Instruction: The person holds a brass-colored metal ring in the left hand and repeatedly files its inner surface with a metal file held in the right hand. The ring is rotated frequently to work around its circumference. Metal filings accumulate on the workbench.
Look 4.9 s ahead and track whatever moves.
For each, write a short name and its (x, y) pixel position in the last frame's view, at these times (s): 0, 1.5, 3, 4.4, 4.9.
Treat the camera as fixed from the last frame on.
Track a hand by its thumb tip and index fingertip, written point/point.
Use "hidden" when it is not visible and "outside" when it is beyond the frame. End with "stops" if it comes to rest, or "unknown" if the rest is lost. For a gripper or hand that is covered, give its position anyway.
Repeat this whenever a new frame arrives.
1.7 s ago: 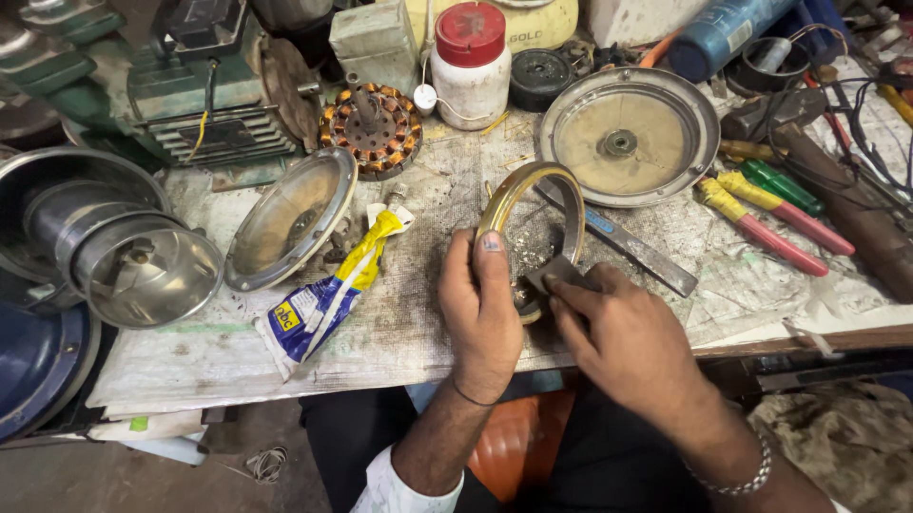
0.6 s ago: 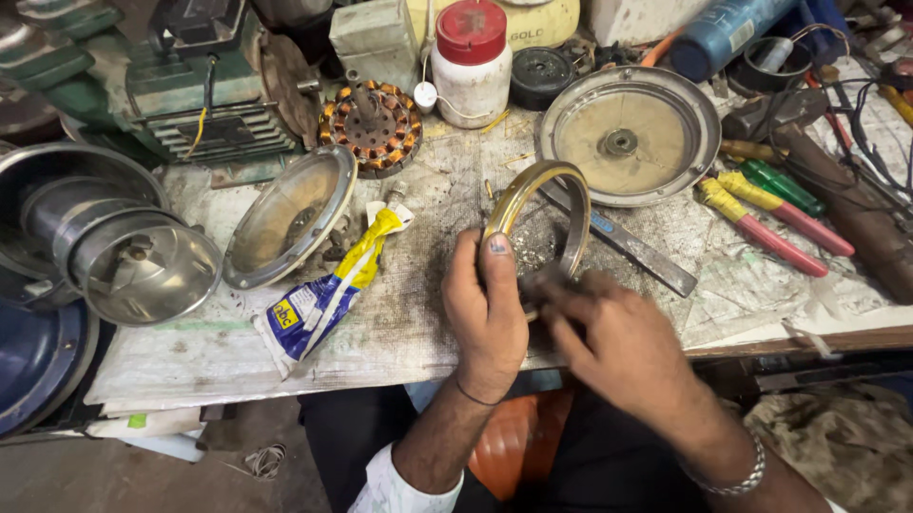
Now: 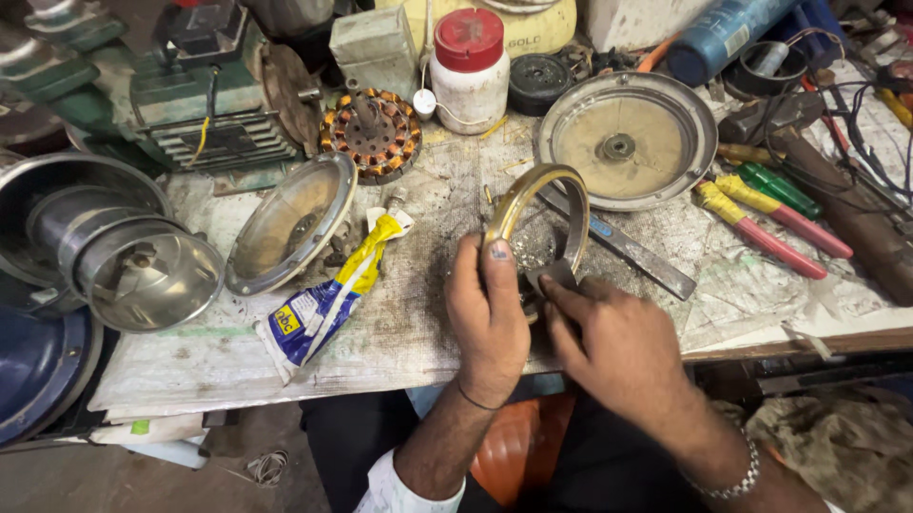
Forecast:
brass-colored metal ring: (536, 241) (545, 241) (539, 246) (548, 244) (557, 246)
small dark piece of sandpaper: (553, 278) (552, 275) (546, 289) (542, 304) (557, 293)
left hand: (499, 246)/(508, 251) (512, 245)/(517, 253) (513, 242)/(516, 251) (524, 239)/(519, 260) (539, 244)/(532, 257)
right hand: (557, 318)/(554, 290) (553, 316)/(543, 280) (550, 341)/(550, 298) (558, 354)/(546, 299) (556, 334)/(552, 298)

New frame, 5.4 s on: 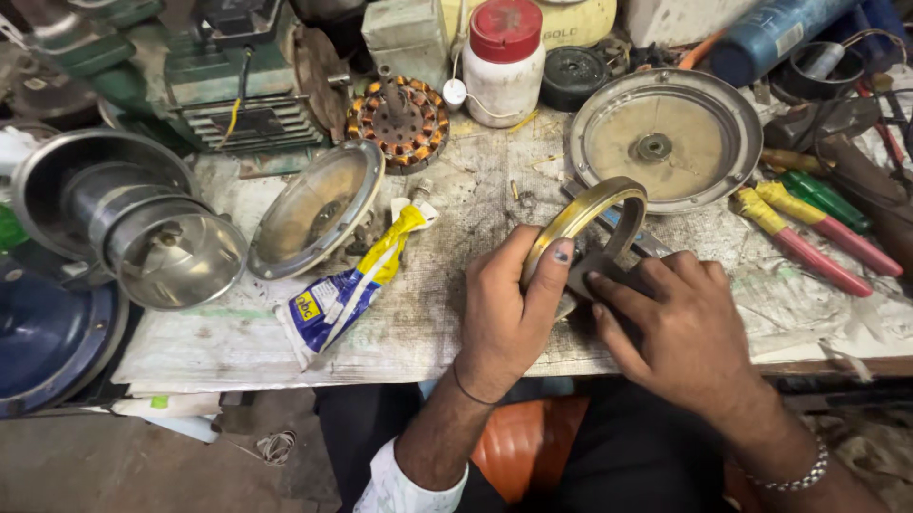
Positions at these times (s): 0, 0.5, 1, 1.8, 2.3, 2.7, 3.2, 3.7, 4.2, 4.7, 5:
brass-colored metal ring: (582, 247) (582, 247) (590, 251) (575, 241) (556, 237) (552, 237) (555, 236) (536, 249) (536, 255) (559, 248) (567, 245)
small dark piece of sandpaper: (595, 274) (577, 311) (581, 320) (565, 307) (561, 314) (586, 282) (576, 280) (561, 300) (549, 313) (559, 305) (563, 307)
left hand: (566, 244)/(554, 261) (567, 248)/(553, 266) (576, 259)/(560, 265) (544, 243)/(535, 262) (519, 231)/(518, 251) (514, 232)/(515, 256) (521, 232)/(516, 255) (481, 237)/(490, 202) (507, 235)/(504, 223) (532, 240)/(512, 219) (544, 240)/(524, 215)
right hand: (598, 317)/(593, 281) (598, 354)/(586, 332) (595, 351)/(584, 331) (574, 347)/(559, 312) (581, 352)/(572, 322) (592, 320)/(591, 305) (592, 321)/(588, 296) (568, 363)/(542, 312) (574, 370)/(544, 322) (586, 348)/(568, 308) (584, 341)/(570, 307)

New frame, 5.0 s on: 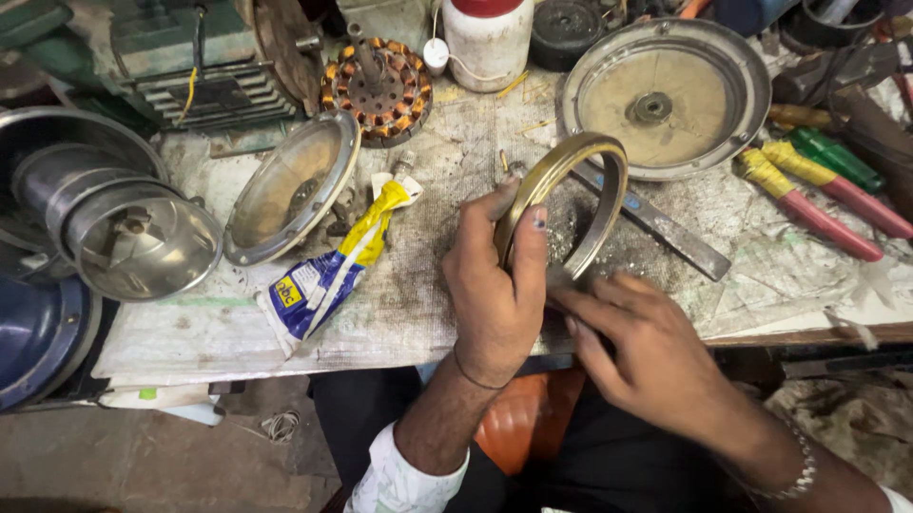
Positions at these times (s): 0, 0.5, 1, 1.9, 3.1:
brass-colored metal ring: (561, 217) (561, 215) (552, 215) (543, 213) (545, 212)
small dark piece of sandpaper: (558, 281) (569, 268) (586, 243) (589, 237) (572, 270)
left hand: (536, 213)/(515, 186) (535, 215)/(513, 188) (523, 212)/(507, 187) (506, 205)/(492, 183) (508, 206)/(496, 190)
right hand: (580, 316)/(566, 280) (597, 316)/(579, 273) (591, 294)/(587, 263) (597, 290)/(592, 257) (577, 326)/(564, 284)

